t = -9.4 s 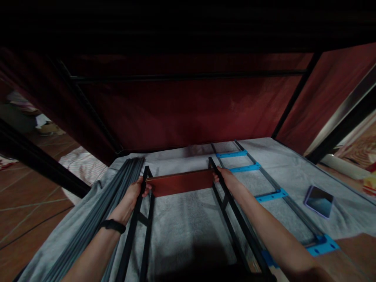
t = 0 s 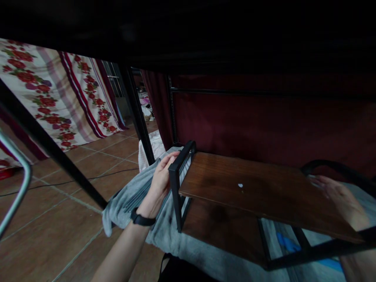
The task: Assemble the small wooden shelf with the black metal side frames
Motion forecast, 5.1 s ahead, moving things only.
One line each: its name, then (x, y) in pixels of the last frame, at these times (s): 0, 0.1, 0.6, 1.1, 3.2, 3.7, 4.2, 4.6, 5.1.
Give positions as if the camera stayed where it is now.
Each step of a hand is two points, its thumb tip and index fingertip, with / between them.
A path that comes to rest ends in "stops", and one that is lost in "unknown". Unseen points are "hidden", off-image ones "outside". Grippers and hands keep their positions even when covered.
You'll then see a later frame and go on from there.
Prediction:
small wooden shelf with black metal side frames: (235, 202) (235, 202) (235, 202) (225, 195) (208, 189) (221, 201) (224, 206) (225, 207) (226, 198)
left hand: (177, 160)/(179, 155) (164, 174)/(169, 168) (173, 195)/(172, 193) (182, 220)/(179, 221) (186, 225)/(179, 226) (175, 224)/(174, 222) (176, 236)/(181, 225) (185, 231)/(185, 218) (186, 231)/(186, 214)
right hand: (328, 185)/(321, 183) (348, 198)/(337, 195) (300, 238)/(301, 236) (272, 257)/(272, 263) (275, 268)/(270, 268) outside/(272, 273) (265, 275)/(265, 265) (267, 276)/(267, 263) (269, 279)/(270, 261)

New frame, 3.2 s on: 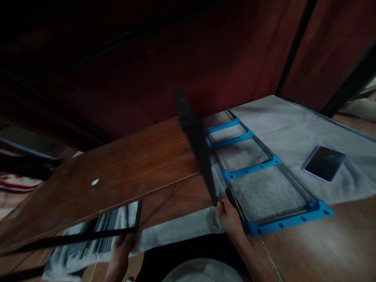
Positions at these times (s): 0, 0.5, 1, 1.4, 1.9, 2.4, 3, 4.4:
small wooden shelf with black metal side frames: (132, 186) (162, 184) (173, 183) (170, 184) (166, 177) (163, 173) (110, 207) (111, 200)
left hand: (137, 227)/(135, 231) (126, 235)/(129, 231) (139, 238)/(143, 224) (142, 231)/(142, 218) (143, 230)/(141, 214) (141, 232)/(140, 216) (14, 262)/outside (17, 240)/(25, 214)
right hand: (219, 204)/(217, 206) (223, 213)/(223, 206) (220, 210)/(221, 202) (217, 213)/(218, 201) (215, 215)/(216, 201) (213, 217)/(212, 201) (204, 200)/(222, 163) (182, 121)/(188, 120)

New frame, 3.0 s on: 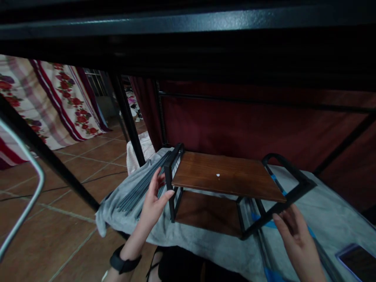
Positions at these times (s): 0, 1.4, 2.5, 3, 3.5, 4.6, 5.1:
small wooden shelf with black metal side frames: (216, 189) (210, 186) (207, 185) (209, 186) (207, 185) (211, 187) (210, 187)
left hand: (171, 189)/(158, 170) (171, 180)/(167, 168) (170, 179)/(166, 167) (171, 179)/(167, 166) (168, 179)/(165, 168) (171, 182)/(168, 169) (171, 184)/(165, 169)
right hand: (275, 216)/(284, 201) (269, 166)/(264, 164) (259, 158)/(256, 160) (276, 175)/(268, 177) (281, 198)/(276, 202) (284, 198)/(279, 195) (285, 194)/(286, 207)

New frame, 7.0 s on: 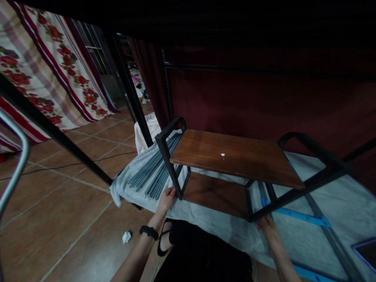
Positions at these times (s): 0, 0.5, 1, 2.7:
small wooden shelf with black metal side frames: (220, 169) (221, 168) (213, 165) (222, 167)
left hand: (179, 187)/(177, 192) (181, 194)/(177, 199) stops
right hand: (259, 216)/(259, 216) (256, 217)/(254, 219) (256, 215)/(253, 218) (256, 220)/(254, 224)

